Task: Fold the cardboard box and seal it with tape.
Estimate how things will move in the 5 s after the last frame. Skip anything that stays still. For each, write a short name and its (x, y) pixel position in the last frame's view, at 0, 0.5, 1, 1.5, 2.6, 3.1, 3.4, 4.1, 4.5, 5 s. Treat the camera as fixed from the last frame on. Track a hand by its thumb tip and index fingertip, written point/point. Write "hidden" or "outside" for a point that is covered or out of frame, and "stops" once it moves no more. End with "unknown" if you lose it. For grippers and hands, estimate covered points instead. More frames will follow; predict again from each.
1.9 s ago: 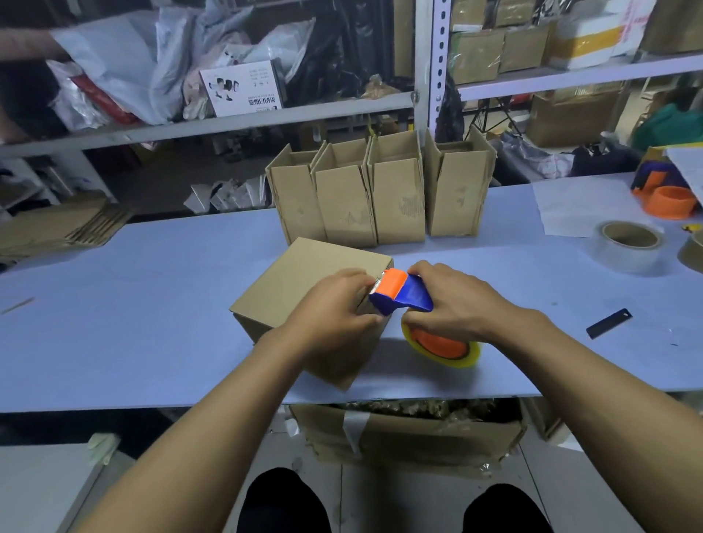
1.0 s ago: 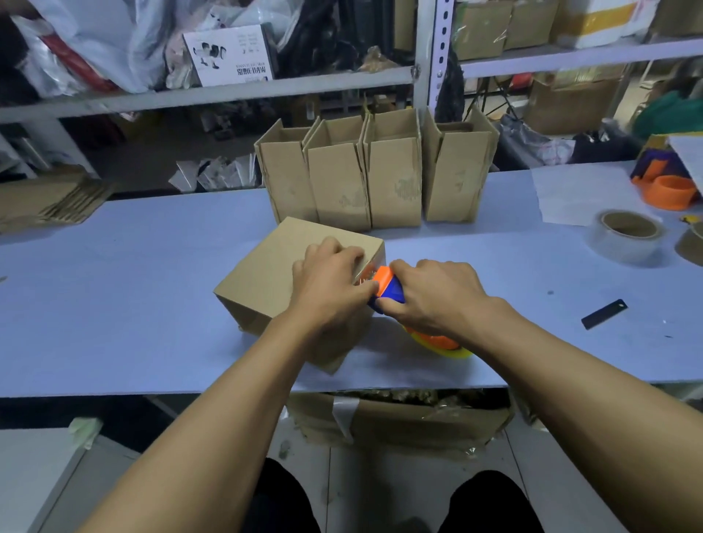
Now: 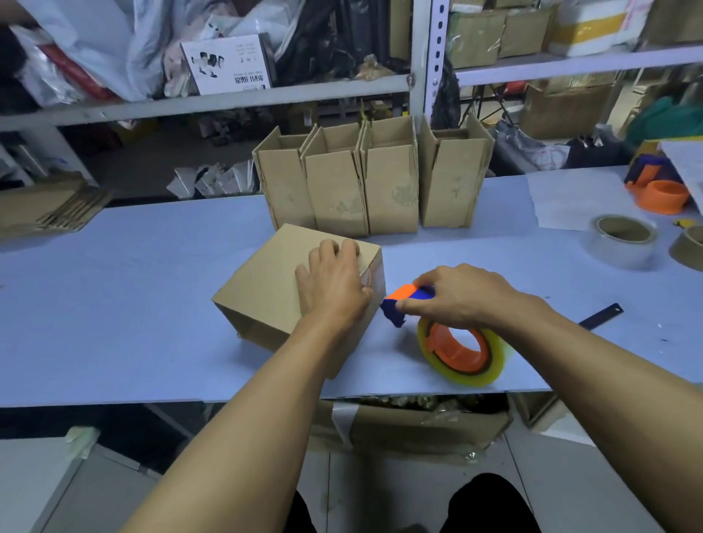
brown cardboard box: (297, 292) (296, 310) (296, 310) (297, 303) (295, 292) (297, 294) (292, 292) (295, 300) (307, 302) (300, 292)
orange and blue tape dispenser: (445, 327) (424, 305) (414, 285) (412, 315) (399, 324) (423, 340) (407, 341) (437, 299) (455, 313) (455, 313)
left hand: (361, 281)/(353, 255) (376, 255)/(375, 283) (366, 254)/(375, 267) (323, 250)/(325, 268) (343, 307)/(345, 261) (344, 312)/(345, 262) (349, 296)/(341, 285) (334, 327)/(331, 293) (307, 350)/(316, 292) (307, 318)/(315, 305)
right hand: (399, 299)/(417, 297) (414, 326)/(415, 263) (402, 299)/(412, 231) (404, 312)/(401, 262) (364, 308)/(377, 268) (376, 324)/(393, 294) (359, 319)/(378, 303) (427, 308)/(411, 267) (369, 316)/(376, 253) (325, 310)/(319, 299)

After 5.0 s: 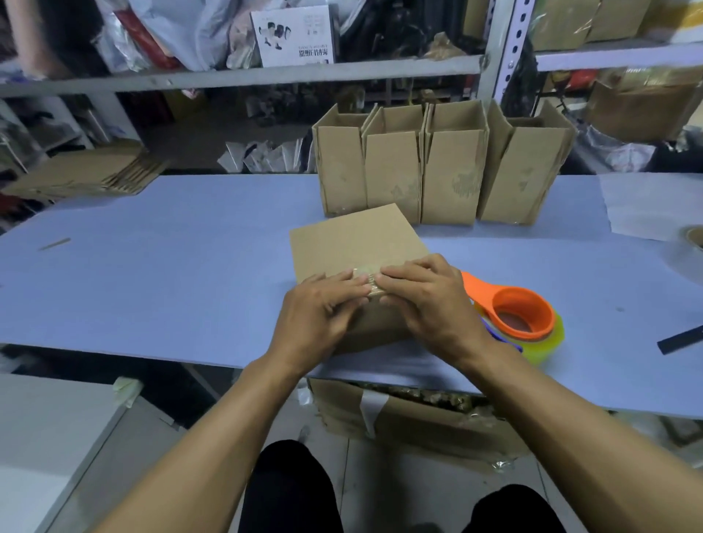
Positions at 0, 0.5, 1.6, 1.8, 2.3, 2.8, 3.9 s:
brown cardboard box: (360, 273) (362, 278) (359, 272) (360, 265) (360, 267) (361, 264) (387, 219)
left hand: (362, 300)/(371, 287) (361, 317)/(357, 263) (369, 301)/(358, 275) (375, 301)/(360, 261) (372, 296)/(362, 252) (367, 294)/(371, 274) (303, 144)/(316, 160)
right hand: (381, 294)/(375, 283) (391, 301)/(375, 277) (383, 297)/(383, 267) (378, 300)/(373, 261) (380, 292)/(372, 256) (380, 284)/(375, 270) (397, 278)/(458, 187)

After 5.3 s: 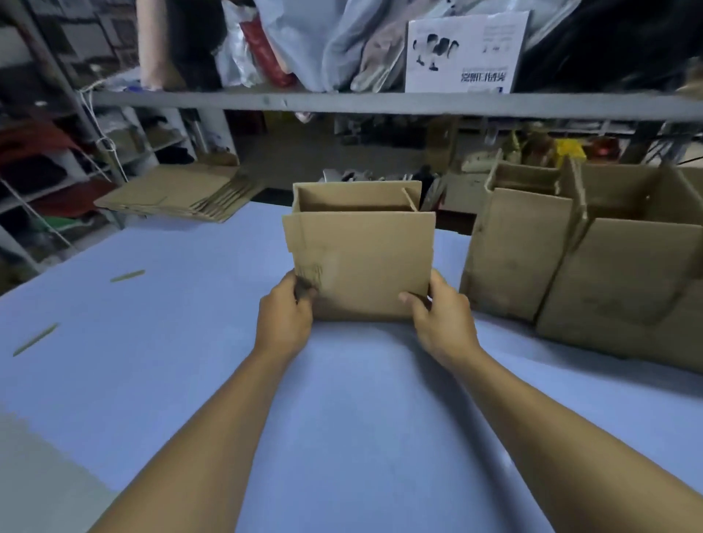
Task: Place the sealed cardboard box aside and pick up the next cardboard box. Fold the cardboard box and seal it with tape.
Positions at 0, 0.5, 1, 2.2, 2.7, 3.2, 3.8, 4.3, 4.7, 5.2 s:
brown cardboard box: (360, 255) (355, 201) stops
brown cardboard box: (518, 244) (518, 244) (518, 244) (537, 261) (587, 505) (538, 516) outside outside outside outside
left hand: (306, 288)/(309, 289) (319, 226)/(313, 220) (343, 310)/(330, 278) (508, 290)/(516, 301) outside (461, 526)/outside (562, 520)/(464, 422) outside/(589, 524) outside outside
right hand: (406, 294)/(412, 268) (387, 231)/(397, 214) (423, 333)/(426, 304) (592, 373)/(578, 339) outside/(649, 469) outside/(567, 512) (661, 500)/(671, 448) outside/(609, 479) outside/(675, 532) outside

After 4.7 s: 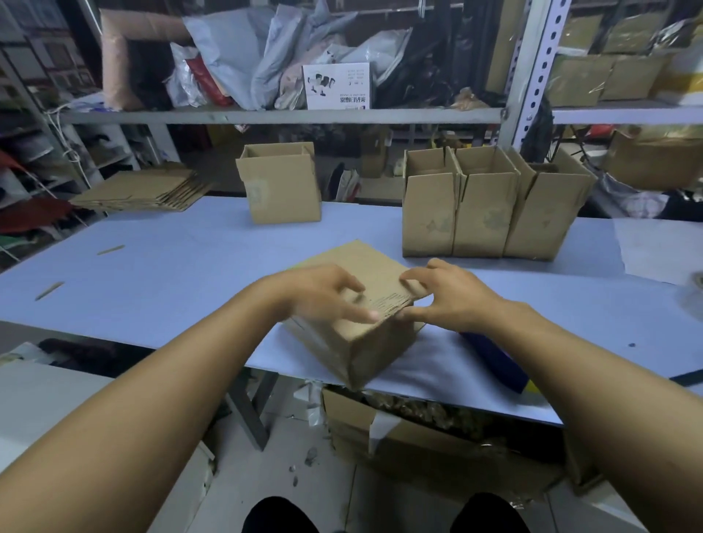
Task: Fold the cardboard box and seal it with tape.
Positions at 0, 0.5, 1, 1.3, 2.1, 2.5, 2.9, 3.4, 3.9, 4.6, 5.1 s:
brown cardboard box: (354, 311) (347, 305) (344, 301) (338, 297) (335, 299) (327, 301) (327, 309) (334, 320) (334, 320) (333, 308) (333, 306)
orange and blue tape dispenser: (503, 362) (503, 362) (503, 362) (503, 362) (503, 362) (520, 344) (524, 321) hidden (515, 302) (492, 294) (506, 286)
left hand: (377, 319)/(362, 289) (340, 336)/(360, 301) (359, 326)/(369, 295) (364, 314)/(364, 303) (356, 321)/(370, 300) (379, 325)/(381, 299) (390, 271)/(381, 285) (400, 263)/(406, 265) (372, 257)/(377, 266) (349, 254)/(348, 268) (358, 261)/(338, 250)
right hand: (399, 313)/(400, 282) (401, 318)/(391, 293) (394, 316)/(381, 285) (379, 320)/(373, 297) (400, 303)/(386, 288) (478, 333)/(481, 308) (474, 318)/(474, 277) (426, 315)/(444, 268) (434, 310)/(435, 250) (460, 324)/(450, 272) (462, 325)/(451, 271)

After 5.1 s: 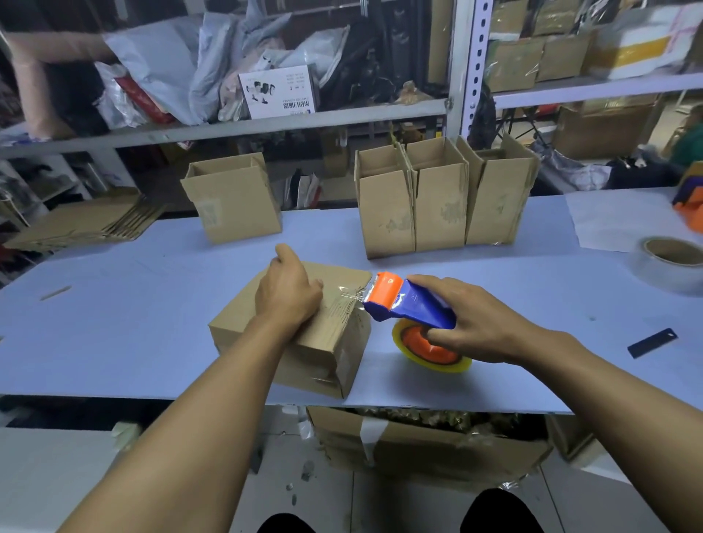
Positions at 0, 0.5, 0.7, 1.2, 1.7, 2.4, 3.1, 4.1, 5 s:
orange and blue tape dispenser: (420, 319) (412, 324) (434, 330) (439, 343) (423, 335) (435, 293) (394, 303) (417, 342) (435, 361)
left hand: (316, 274)/(294, 265) (357, 315)/(352, 310) (350, 309)/(351, 310) (352, 308)/(349, 312) (355, 298)/(353, 288) (360, 261)/(345, 241) (342, 277)/(348, 286) (319, 291)/(299, 259) (349, 338)/(341, 289)
right hand: (425, 328)/(409, 273) (389, 318)/(384, 276) (411, 321)/(401, 277) (398, 329)/(398, 300) (377, 325)/(388, 316) (417, 303)/(422, 256) (382, 306)/(381, 249) (395, 329)/(382, 284) (394, 341)/(395, 311)

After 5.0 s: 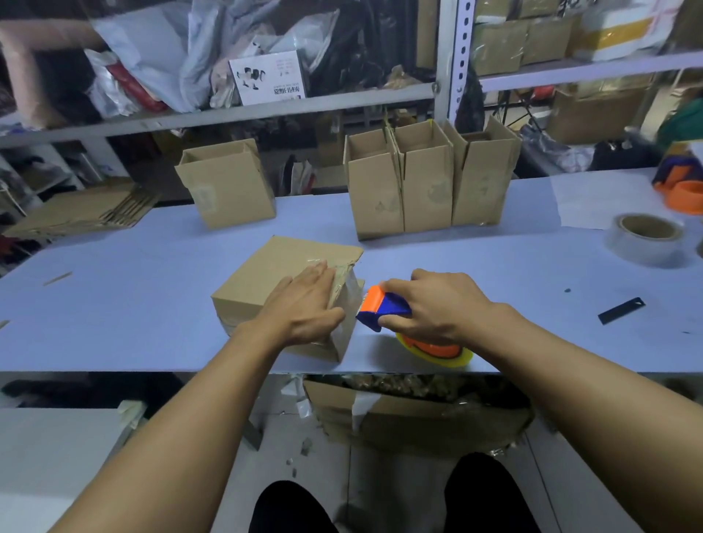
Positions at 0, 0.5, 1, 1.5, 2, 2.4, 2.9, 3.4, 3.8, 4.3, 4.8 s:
brown cardboard box: (288, 295) (285, 293) (289, 292) (306, 296) (304, 297) (308, 299) (309, 296) (313, 297) (313, 297) (292, 248) (290, 252)
orange and blue tape dispenser: (413, 323) (403, 326) (427, 284) (437, 296) stops
left hand: (338, 309)/(330, 266) (348, 297)/(334, 278) (322, 300)/(325, 281) (315, 330)/(315, 304) (312, 321)/(316, 305) (309, 324)/(309, 310) (318, 339)/(308, 278) (313, 321)/(308, 293) (310, 322)/(315, 297) (239, 259)/(253, 253) (223, 276)/(227, 270)
right hand: (379, 310)/(381, 284) (357, 310)/(376, 314) (412, 299)/(402, 263) (319, 323)/(315, 294) (327, 307)/(323, 307) (323, 316)/(324, 285) (325, 334)/(322, 285) (327, 315)/(320, 302) (362, 310)/(328, 297) (354, 261)/(369, 224) (338, 258)/(353, 230)

